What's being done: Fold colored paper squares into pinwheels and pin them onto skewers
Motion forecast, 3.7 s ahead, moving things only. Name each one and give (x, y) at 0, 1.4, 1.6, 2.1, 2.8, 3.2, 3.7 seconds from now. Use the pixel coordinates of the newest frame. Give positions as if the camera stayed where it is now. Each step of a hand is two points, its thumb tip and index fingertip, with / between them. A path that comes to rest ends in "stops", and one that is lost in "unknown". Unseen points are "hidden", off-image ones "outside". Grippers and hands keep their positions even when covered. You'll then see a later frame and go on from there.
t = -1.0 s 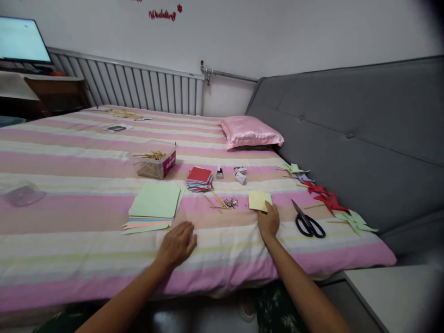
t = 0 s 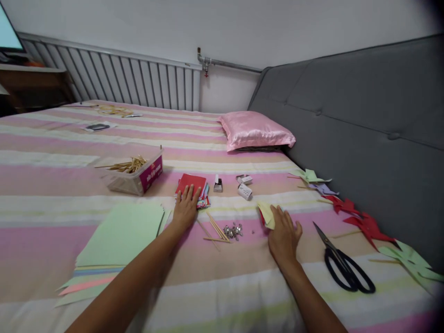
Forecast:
stack of yellow-topped paper squares: (266, 216) (263, 199) stops
yellow paper square (pinwheel): (266, 215) (263, 196) (263, 197) (263, 197) (263, 196) (268, 191) (283, 150)
left hand: (191, 203)/(200, 189) (207, 186)/(202, 182) (206, 186)/(201, 182) (206, 187)/(201, 183) (205, 186)/(201, 184) (203, 186)/(200, 183) (198, 184)/(197, 183)
right hand: (279, 228)/(273, 208) (266, 206)/(266, 198) (266, 204)/(266, 199) (267, 205)/(266, 199) (267, 202)/(265, 200) (279, 193)/(276, 195) (285, 162)/(284, 160)

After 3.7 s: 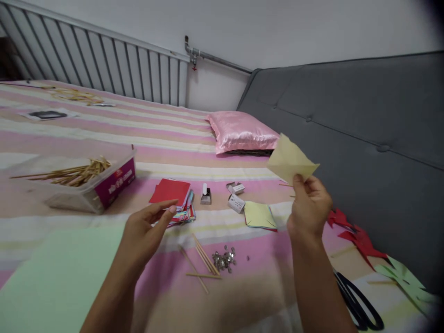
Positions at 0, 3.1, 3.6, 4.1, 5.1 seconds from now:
yellow paper square (pinwheel): (291, 162) (165, 223) (166, 223) (175, 222) (202, 207)
left hand: (179, 207)/(178, 202) (156, 209)/(160, 208) (158, 209)/(161, 209) (166, 207)/(170, 202) (164, 229)/(174, 188)

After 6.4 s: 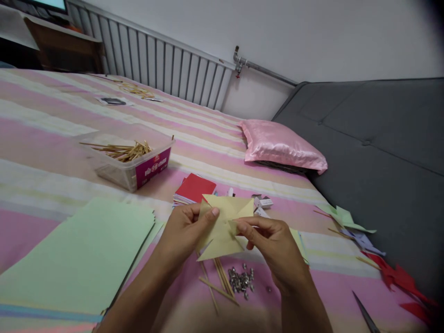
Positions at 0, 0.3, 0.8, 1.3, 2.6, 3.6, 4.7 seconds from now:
yellow paper square (pinwheel): (225, 225) (226, 225) (228, 230) (230, 228) (213, 215) (222, 210) (233, 215)
left hand: (226, 211)/(220, 228) (229, 215)/(220, 233) (237, 232)/(234, 225) (234, 225)/(229, 215) (213, 209)/(211, 200) (227, 210)/(226, 204) (238, 215)/(235, 202)
right hand: (236, 224)/(231, 224) (233, 228)/(230, 233) (233, 229)/(233, 235) (237, 226)/(241, 208) (223, 241)/(213, 235) (230, 217)/(234, 227) (240, 215)/(240, 214)

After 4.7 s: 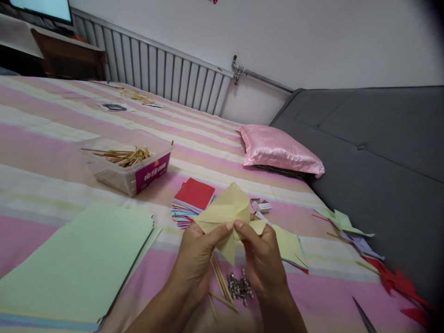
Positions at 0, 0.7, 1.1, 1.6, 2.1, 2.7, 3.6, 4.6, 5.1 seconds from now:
yellow paper square (pinwheel): (231, 219) (234, 244) (230, 244) (205, 213) (212, 217) (221, 216) (226, 216) (227, 218) (241, 225)
left hand: (236, 220)/(233, 207) (242, 245)/(243, 236) (236, 241)/(238, 230) (205, 208)/(204, 206) (215, 213)/(216, 207) (223, 216)/(222, 217) (228, 219)/(228, 223) (230, 215)/(229, 208) (233, 221)/(235, 226)
right hand: (238, 219)/(238, 218) (236, 240)/(235, 239) (234, 239)/(235, 235) (230, 250)/(223, 226) (222, 241)/(221, 237) (227, 224)/(230, 232) (231, 222)/(235, 228) (231, 220)/(232, 221) (242, 224)/(239, 223)

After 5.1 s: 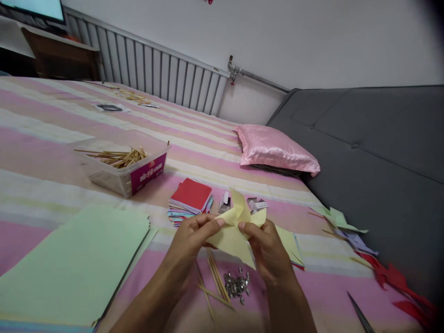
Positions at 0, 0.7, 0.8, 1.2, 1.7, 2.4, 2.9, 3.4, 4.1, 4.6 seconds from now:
yellow paper square (pinwheel): (236, 225) (226, 239) (221, 231) (203, 213) (207, 215) (215, 213) (217, 213) (222, 211) (215, 220) (227, 228)
left hand: (228, 220)/(230, 225) (229, 241)/(224, 243) (223, 230)/(220, 233) (205, 210)/(202, 213) (211, 214)/(209, 219) (218, 217)/(216, 224) (220, 219)/(216, 228) (224, 223)/(223, 230) (218, 222)/(216, 228) (227, 235)/(227, 240)
right hand: (237, 223)/(234, 223) (224, 238)/(224, 240) (224, 234)/(224, 224) (224, 246)/(216, 228) (212, 235)/(212, 236) (219, 223)/(223, 230) (219, 222)/(223, 230) (222, 223)/(224, 231) (229, 223)/(239, 210) (226, 227)/(231, 209)

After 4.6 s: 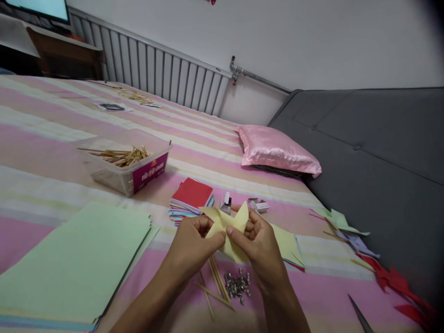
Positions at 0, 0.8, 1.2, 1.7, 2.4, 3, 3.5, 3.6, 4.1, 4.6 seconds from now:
yellow paper square (pinwheel): (228, 228) (221, 224) (209, 212) stops
silver thumbtack: hidden hidden hidden hidden hidden (235, 252) (234, 233) (232, 233) (232, 239) (230, 242)
left hand: (227, 234)/(227, 240) (220, 226)/(219, 230) (207, 216)/(207, 219) stops
right hand: (227, 226)/(232, 208) (233, 229)/(237, 208) (251, 279)/(246, 254) (245, 268)/(234, 267) (240, 275)/(230, 263) (241, 250)/(234, 254) (236, 235)/(234, 236) (235, 233)/(233, 234) (241, 243)/(231, 241) (232, 243)/(232, 244)

